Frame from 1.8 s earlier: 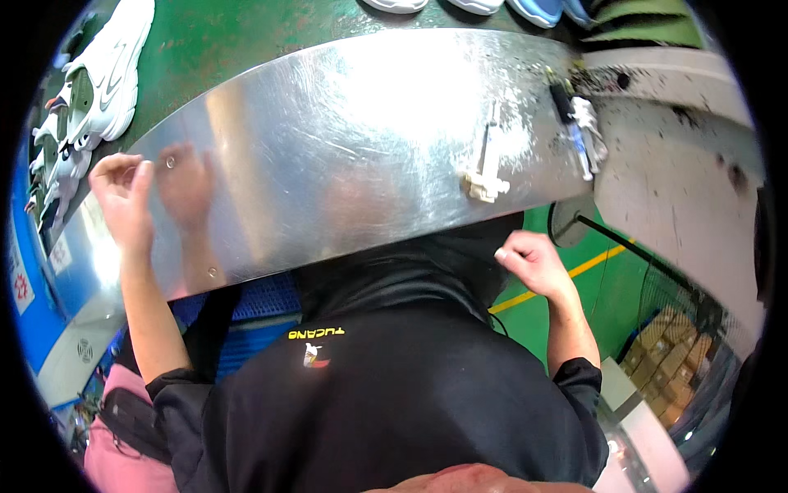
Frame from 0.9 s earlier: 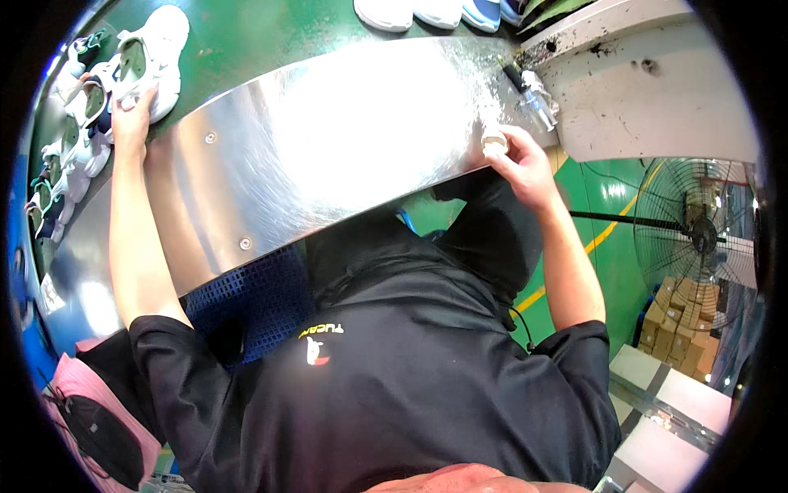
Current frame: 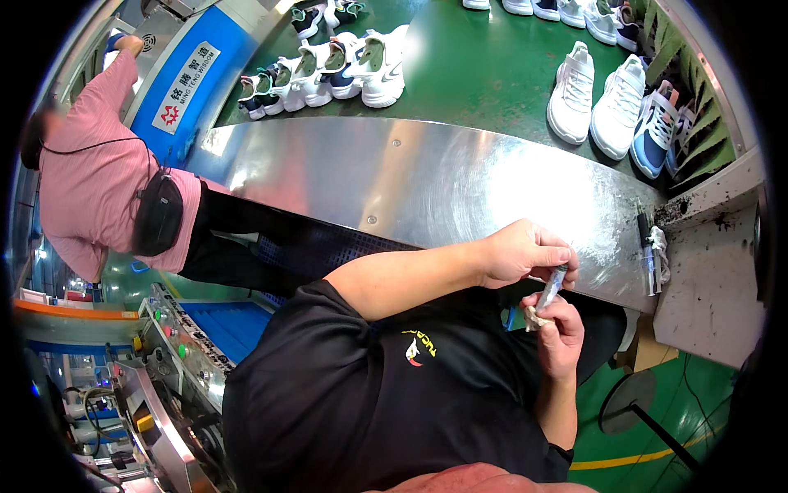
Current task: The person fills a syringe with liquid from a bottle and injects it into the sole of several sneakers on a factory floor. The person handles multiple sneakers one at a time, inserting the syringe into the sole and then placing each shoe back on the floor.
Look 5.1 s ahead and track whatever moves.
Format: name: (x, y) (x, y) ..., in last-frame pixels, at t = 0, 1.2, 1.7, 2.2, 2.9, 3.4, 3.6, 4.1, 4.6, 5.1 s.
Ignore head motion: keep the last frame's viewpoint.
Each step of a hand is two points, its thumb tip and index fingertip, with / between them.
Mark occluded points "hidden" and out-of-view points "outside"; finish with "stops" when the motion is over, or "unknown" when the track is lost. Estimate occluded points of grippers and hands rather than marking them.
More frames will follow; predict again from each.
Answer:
clear syringe with padded plunger: (548, 296) (582, 284) (584, 295) (581, 306) (661, 243) (619, 234) (599, 243) (532, 286) (528, 283) (515, 291)
white plastic bottle: hidden hidden hidden hidden (525, 208) (511, 215) (502, 221) (454, 219) (471, 218) (471, 216)
right hand: (544, 327)/(540, 313) (591, 308)/(597, 282) (604, 327)/(603, 308) (601, 344)/(602, 331) (679, 269)/(711, 265) (634, 272)/(672, 246) (624, 283)/(649, 260) (539, 305)/(554, 271) (549, 308)/(562, 292) (536, 315)/(542, 309)

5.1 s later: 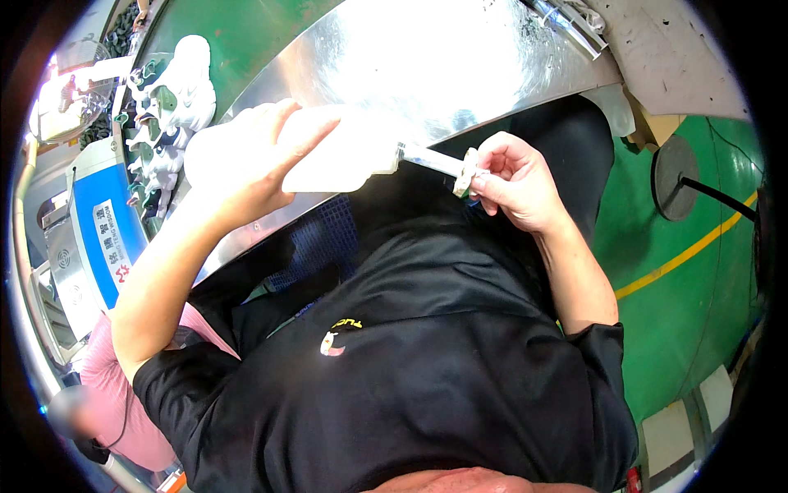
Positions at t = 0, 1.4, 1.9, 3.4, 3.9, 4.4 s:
clear syringe with padded plunger: (443, 164) (435, 177) (429, 178) (561, 157) (573, 157) (560, 137)
white plastic bottle: (305, 150) (281, 145) (270, 142) hidden hidden hidden
left hand: (278, 177)/(325, 118) (260, 167)/(354, 126) (283, 131)/(376, 129) unknown
right hand: (472, 180)/(474, 167) (454, 190)/(482, 195) (447, 198)/(435, 165) (552, 190)/(529, 183) (572, 194)/(562, 191) (571, 185)/(548, 183)

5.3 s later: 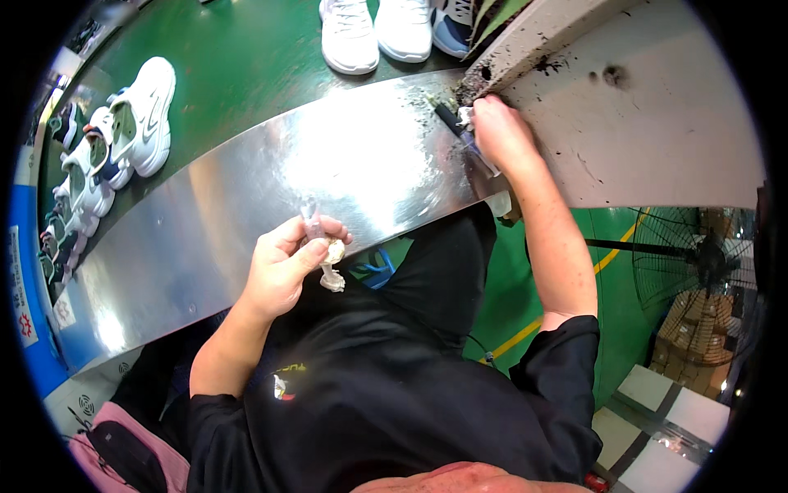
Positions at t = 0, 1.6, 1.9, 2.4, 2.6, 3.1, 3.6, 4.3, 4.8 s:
clear syringe with padded plunger: (321, 242) (367, 290) (362, 287) (349, 309) (354, 270) (327, 209) (282, 232) (294, 249) (319, 259)
crumpled white rag: (469, 118) (384, 295) (380, 292) (375, 307) (374, 290) (447, 183) (481, 141) stops
left hand: (325, 243)/(337, 231) (363, 304)/(365, 296) (361, 293)/(366, 289) (352, 301)/(361, 305) (354, 281)/(355, 270) (330, 219)/(334, 196) (285, 238)/(289, 223) (292, 259)/(284, 233) (301, 270)/(303, 246)
right hand: (488, 118)/(484, 117) (378, 279)/(371, 258) (388, 267)/(381, 252) (373, 276)/(360, 272) (375, 248)/(361, 238) (448, 148)/(444, 110) (376, 170)/(373, 162) (348, 221)/(352, 213) (359, 248)/(363, 240)

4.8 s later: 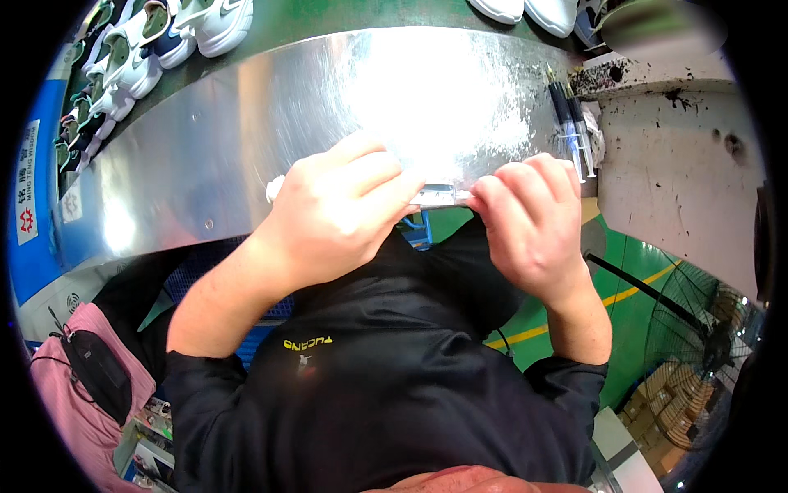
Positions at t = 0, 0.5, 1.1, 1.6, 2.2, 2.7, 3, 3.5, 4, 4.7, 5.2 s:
clear syringe with padded plunger: (427, 195) (457, 194) (388, 74) (409, 66) (463, 48) (554, 55) (533, 160) (517, 200) (536, 224) (421, 67) (250, 65)
white sneaker with grey side stripe: (219, 22) (219, 22) (219, 22) (219, 22) (219, 22) outside outside (252, 117) (272, 105) (169, 138) (161, 165)
left hand: (395, 201)/(414, 173) (431, 205)/(433, 185) (364, 23)/(436, 30) (379, 1)/(473, 10) unknown
right hand: (478, 196)/(490, 189) (499, 196)/(503, 190) (374, 216)/(379, 96) (366, 189)/(371, 102) (420, 157)/(418, 93) (451, 148)/(512, 92) (469, 287)/(541, 139) (488, 299)/(527, 185) (528, 324)/(549, 203) unknown

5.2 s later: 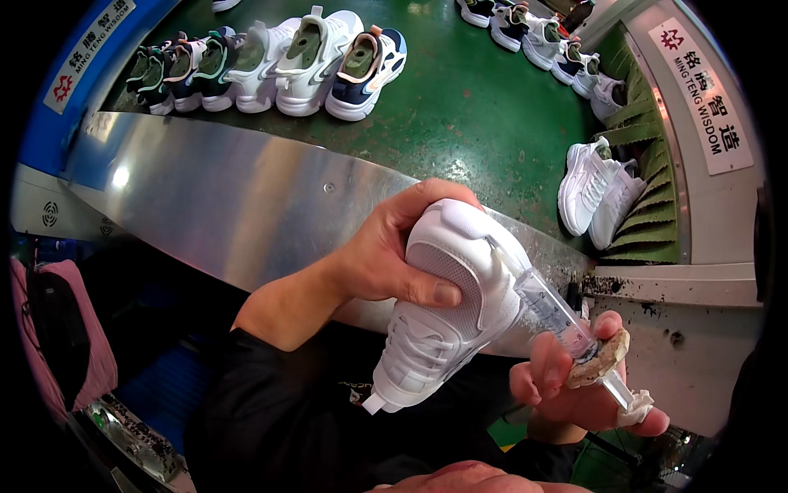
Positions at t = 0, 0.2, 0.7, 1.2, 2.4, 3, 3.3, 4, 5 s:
clear syringe with padded plunger: (569, 329) (571, 330) (555, 330) (525, 337) (498, 378) (488, 360) (478, 360) hidden (543, 446)
white sneaker with grey side stripe: (449, 302) (449, 300) (443, 273) (427, 260) (408, 274) (335, 269) (342, 288) (387, 309) (468, 334)
left hand: (453, 315)/(475, 208) (454, 304)/(473, 200) (436, 239)/(446, 156) (404, 176)/(433, 162) (398, 149)/(435, 157) (254, 223)/(265, 207) (255, 301)/(262, 279) (351, 405)/(365, 353) (463, 387)/(488, 363)
right hand: (667, 430)/(605, 320) (663, 434)/(607, 322) (628, 429)/(585, 324) (597, 414)/(548, 328) (556, 431)/(514, 371) (527, 441)/(496, 353) (508, 446)/(487, 352) unknown

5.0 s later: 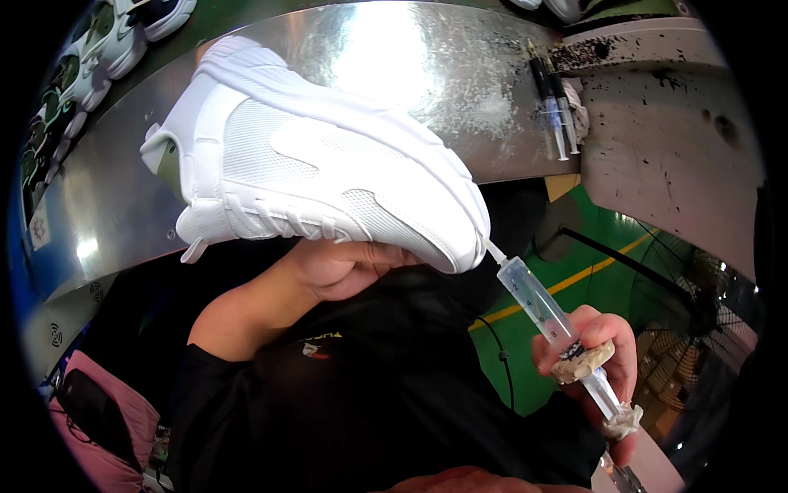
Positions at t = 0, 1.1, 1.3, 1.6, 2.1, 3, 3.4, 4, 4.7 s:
clear syringe with padded plunger: (560, 335) (488, 307) (509, 304) (539, 198) (513, 183) (503, 201) (503, 197) (539, 130) (437, 83)
white sneaker with grey side stripe: (326, 166) (353, 104) (340, 104) (265, 174) outside stops
navy, light blue and white sneaker: (162, 15) (162, 15) (162, 15) (162, 15) (162, 15) (207, 49) (251, 91) (256, 120) (270, 152)
left hand: (393, 253)/(424, 201) (439, 184)/(467, 160) (435, 182)/(462, 166) (279, 294)/(295, 210) outside (182, 96)/(144, 51) (164, 64)/(172, 38) (215, 62)/(239, 2) (219, 153)/(243, 34)
right hand: (627, 463)/(583, 332) (441, 407)/(487, 342) (449, 407)/(513, 346) (495, 330)/(563, 203) (481, 270)/(518, 171) (505, 288)/(501, 196) (487, 296)/(505, 180) (693, 312)/(553, 73) unknown

